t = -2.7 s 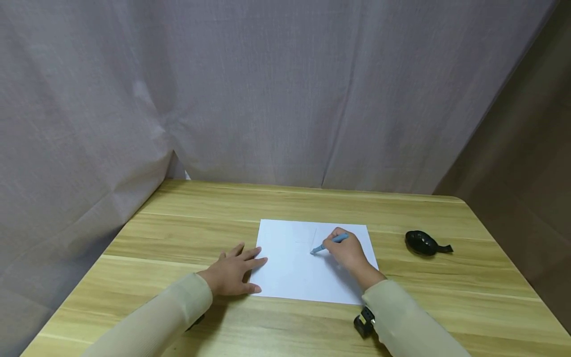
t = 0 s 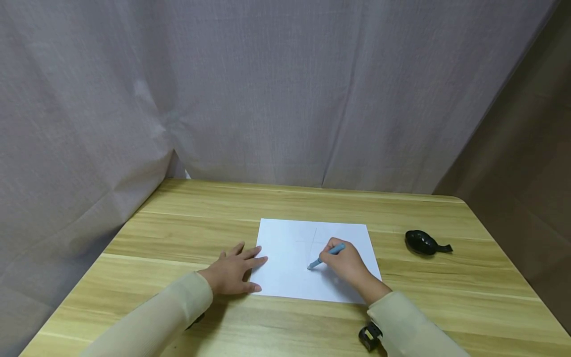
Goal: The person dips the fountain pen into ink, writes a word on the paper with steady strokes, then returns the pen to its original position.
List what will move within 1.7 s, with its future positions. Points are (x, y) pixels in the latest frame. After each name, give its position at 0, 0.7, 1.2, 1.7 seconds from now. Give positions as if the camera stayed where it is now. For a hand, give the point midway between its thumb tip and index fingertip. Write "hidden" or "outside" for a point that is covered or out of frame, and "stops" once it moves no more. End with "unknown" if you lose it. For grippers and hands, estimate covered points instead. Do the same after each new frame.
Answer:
light blue pen: (326, 258) (326, 258) (333, 249) hidden

